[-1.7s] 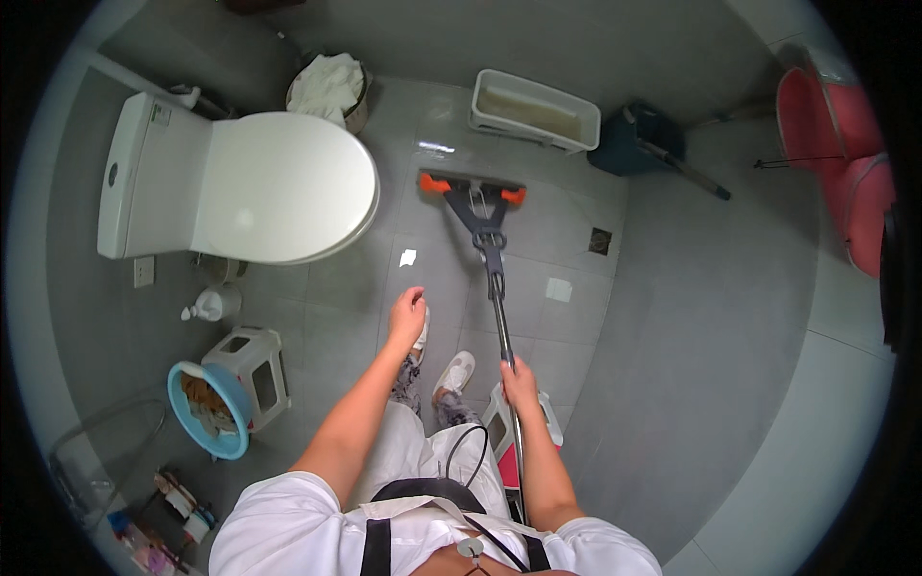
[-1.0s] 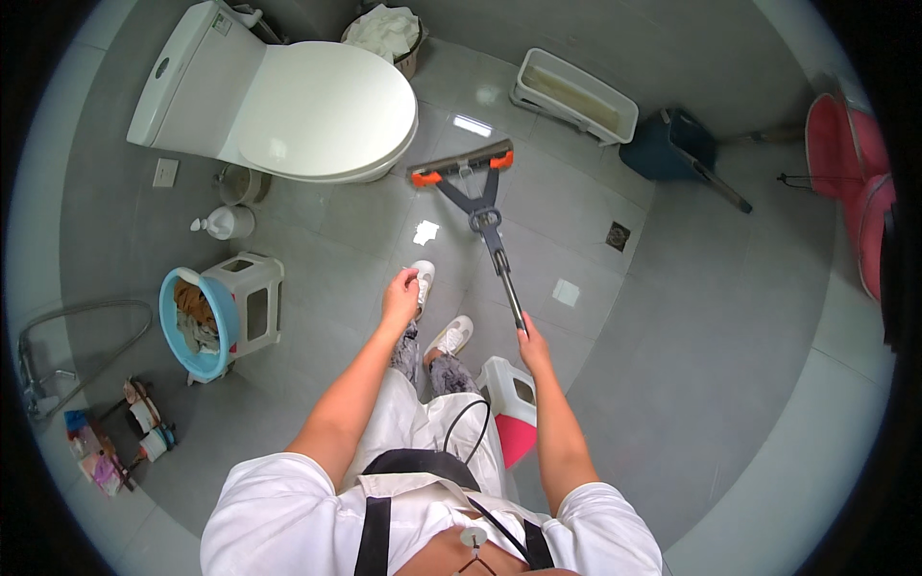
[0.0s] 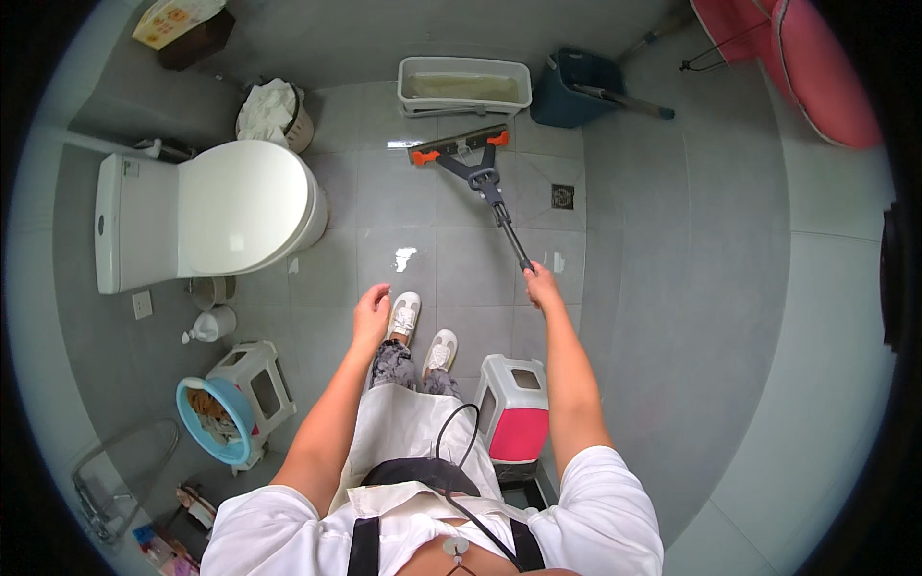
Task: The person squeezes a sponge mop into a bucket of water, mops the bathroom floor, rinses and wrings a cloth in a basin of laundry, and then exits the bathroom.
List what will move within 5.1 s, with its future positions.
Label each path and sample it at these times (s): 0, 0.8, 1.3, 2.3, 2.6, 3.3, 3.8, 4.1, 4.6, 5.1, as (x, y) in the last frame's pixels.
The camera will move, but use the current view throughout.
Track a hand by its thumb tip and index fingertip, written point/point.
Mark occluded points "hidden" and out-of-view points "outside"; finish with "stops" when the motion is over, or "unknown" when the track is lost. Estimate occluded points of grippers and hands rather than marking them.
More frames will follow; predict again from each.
grey and orange sponge mop: (486, 180) (563, 201) (554, 242) (307, 347) (260, 339) (285, 325) (336, 306) (412, 292) (407, 316) (315, 382)
left hand: (385, 296)/(386, 286) (406, 287)/(408, 278) (382, 307)/(382, 297) (316, 465)/(315, 459) (330, 477)/(328, 471) (369, 468)/(366, 461) (365, 463)/(361, 454) (366, 459)/(362, 450) (366, 454)/(361, 449) (380, 471)/(375, 466)
right hand: (526, 269)/(528, 261) (581, 305)/(585, 296) (572, 333)/(576, 327) (404, 379)/(406, 364) (342, 358)/(340, 345) (367, 329)/(359, 320) (435, 306)/(425, 297) (522, 317)/(516, 304) (527, 333)/(520, 317) (397, 369)/(383, 359)

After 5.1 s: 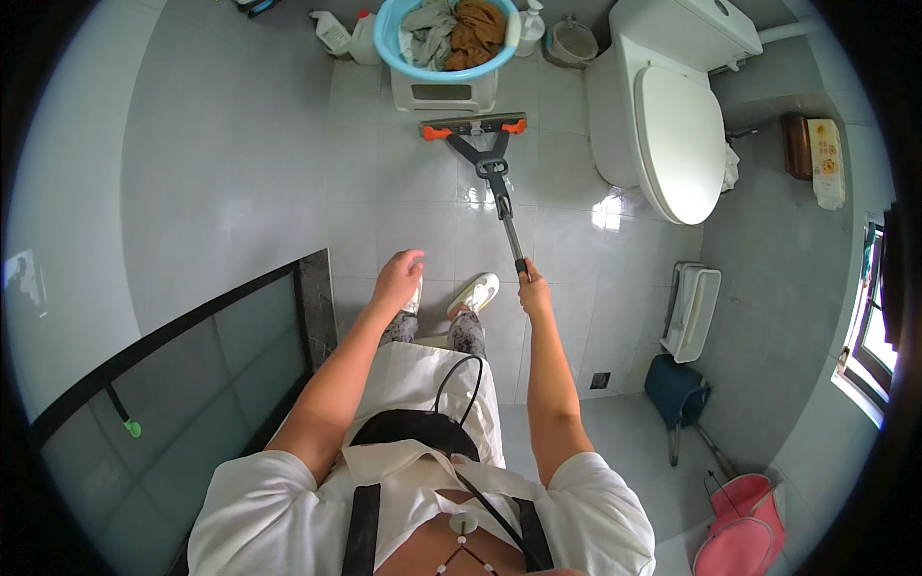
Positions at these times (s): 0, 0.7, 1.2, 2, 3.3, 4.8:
grey and orange sponge mop: (493, 170) (461, 246) (374, 185) (364, 169) (371, 253) (560, 308)
left hand: (419, 266)/(420, 256) (362, 277)/(363, 268) (330, 291)/(329, 283) (409, 278)/(405, 271) (499, 384)/(492, 378) (519, 462)/(514, 455)
right hand: (521, 274)/(528, 259) (497, 360)/(497, 364) (456, 275)/(460, 266) (461, 183)/(461, 180) (470, 251)/(465, 236) (634, 327)/(636, 326)

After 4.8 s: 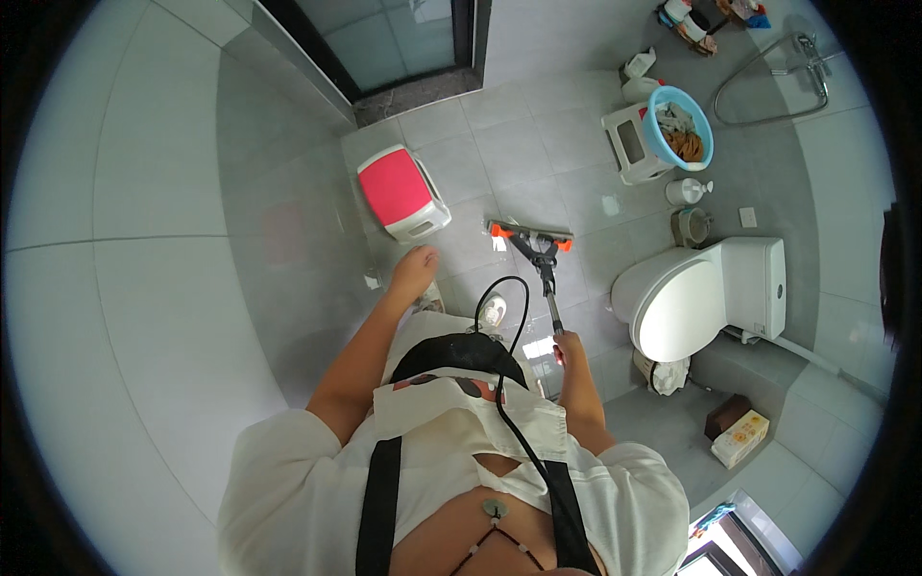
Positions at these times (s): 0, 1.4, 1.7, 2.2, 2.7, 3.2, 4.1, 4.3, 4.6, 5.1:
grey and orange sponge mop: (545, 265) (551, 235) (560, 238) (539, 182) (462, 110) (443, 118) (402, 145) (388, 145) (400, 175) (458, 260)
left hand: (435, 259)/(436, 254) (430, 139)/(432, 137) (441, 129)/(445, 128) (442, 114)/(444, 113) (391, 190)/(392, 189) (389, 227)/(388, 223) (393, 274)/(392, 268) (387, 272)/(386, 265) (401, 275)/(401, 269) (413, 277)/(414, 271)
right hand: (554, 338)/(556, 339) (567, 316)/(569, 325) (560, 317)/(562, 325) (547, 277)/(547, 283) (505, 187)/(506, 190) (477, 187)/(481, 174) (454, 215)/(453, 200) (436, 204)/(436, 188) (454, 250)/(451, 228) (520, 340)/(521, 318)

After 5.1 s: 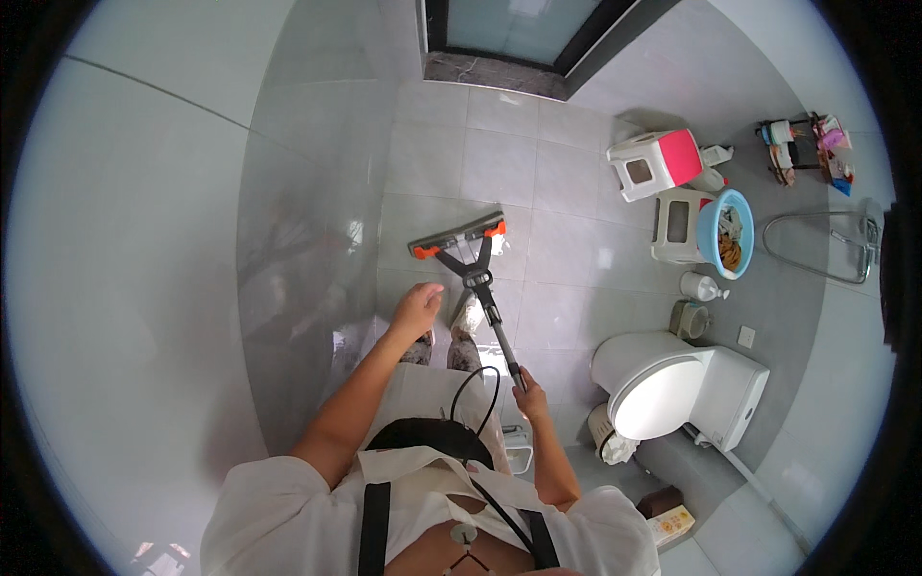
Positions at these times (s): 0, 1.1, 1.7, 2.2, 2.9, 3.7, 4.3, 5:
grey and orange sponge mop: (478, 281) (551, 294) (605, 298) (583, 298) (583, 294) (556, 270) (558, 261) (531, 267)
left hand: (436, 297)/(438, 288) (567, 247)/(567, 240) (642, 249)/(641, 249) (664, 256)/(657, 258) (680, 271)/(670, 273) (634, 282)/(625, 284) (621, 279)/(614, 280) (595, 268)/(588, 276)
right hand: (515, 388)/(523, 365) (544, 394)/(550, 383) (530, 356)/(528, 354) (501, 275)/(493, 273) (548, 212)/(546, 205) (566, 161)/(564, 158) (590, 152)/(585, 152) (566, 178)/(565, 176)

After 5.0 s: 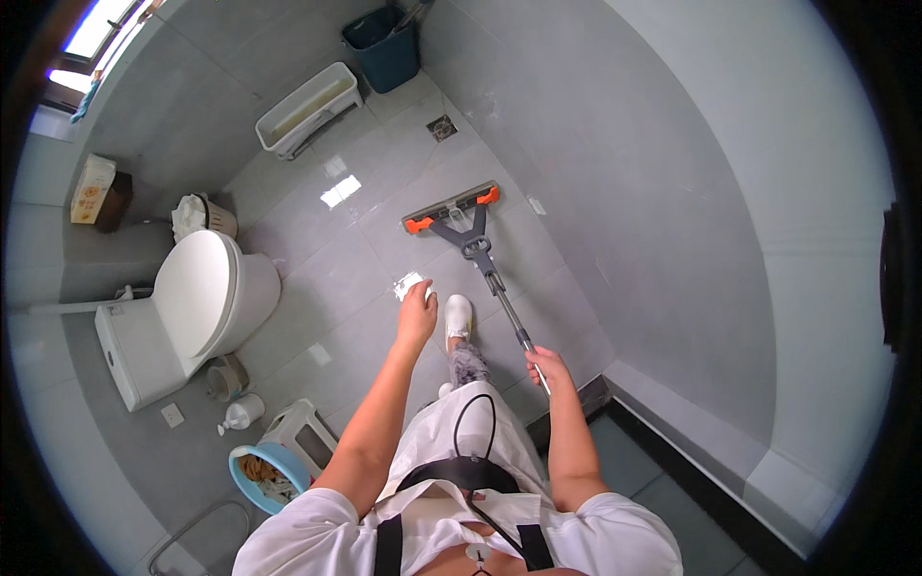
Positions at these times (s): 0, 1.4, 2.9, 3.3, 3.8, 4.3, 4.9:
grey and orange sponge mop: (477, 249) (467, 256) (441, 281) (416, 165) (403, 193) (422, 134) (431, 81)
left hand: (432, 299)/(428, 286) (410, 302)/(408, 293) (376, 308)/(376, 302) (342, 283)/(343, 279) (304, 247)/(307, 245) (317, 182)/(319, 183) (386, 109)/(384, 114)
right hand: (525, 354)/(524, 355) (503, 363)/(502, 357) (481, 392)/(483, 397) (436, 252)/(439, 258) (433, 293)/(434, 294) (452, 208)/(455, 212) (501, 122)/(502, 125)

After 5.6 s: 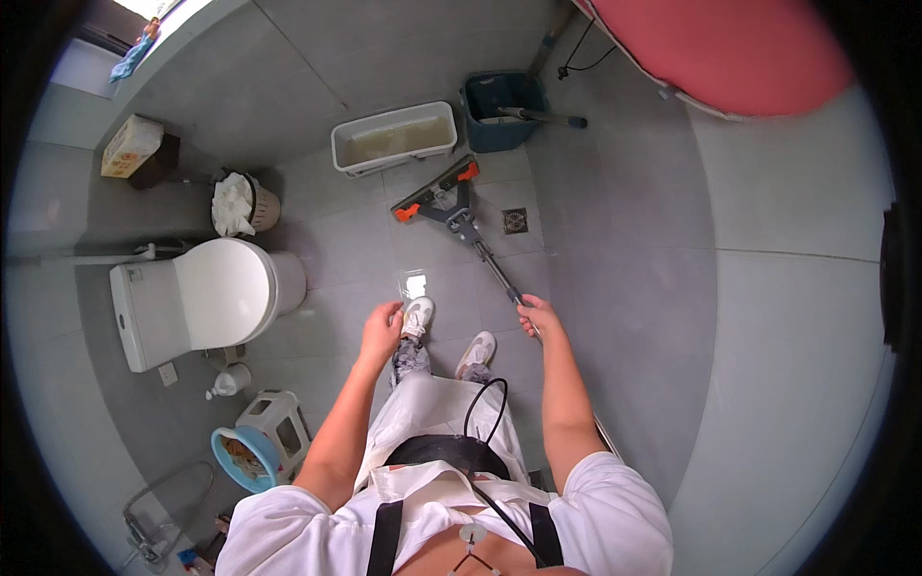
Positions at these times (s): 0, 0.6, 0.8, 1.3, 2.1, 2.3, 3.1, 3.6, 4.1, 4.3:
grey and orange sponge mop: (461, 223) (520, 267) (519, 273) (514, 272) (514, 278) (516, 280) stops
left hand: (400, 311)/(399, 302) (463, 336)/(462, 328) (470, 333)/(469, 325) (477, 291)/(475, 287) (499, 277)/(496, 272) (498, 278)/(500, 270) (507, 287)/(509, 283) (503, 310)/(505, 299) (502, 325)/(504, 315) (502, 330)/(507, 316)
right hand: (517, 306)/(522, 296) (547, 361)/(545, 358) (544, 373)/(543, 370) (531, 363)/(536, 368) (517, 405)/(521, 405) (518, 404)/(521, 406) (524, 371)/(518, 378) (526, 361)/(521, 367) stops

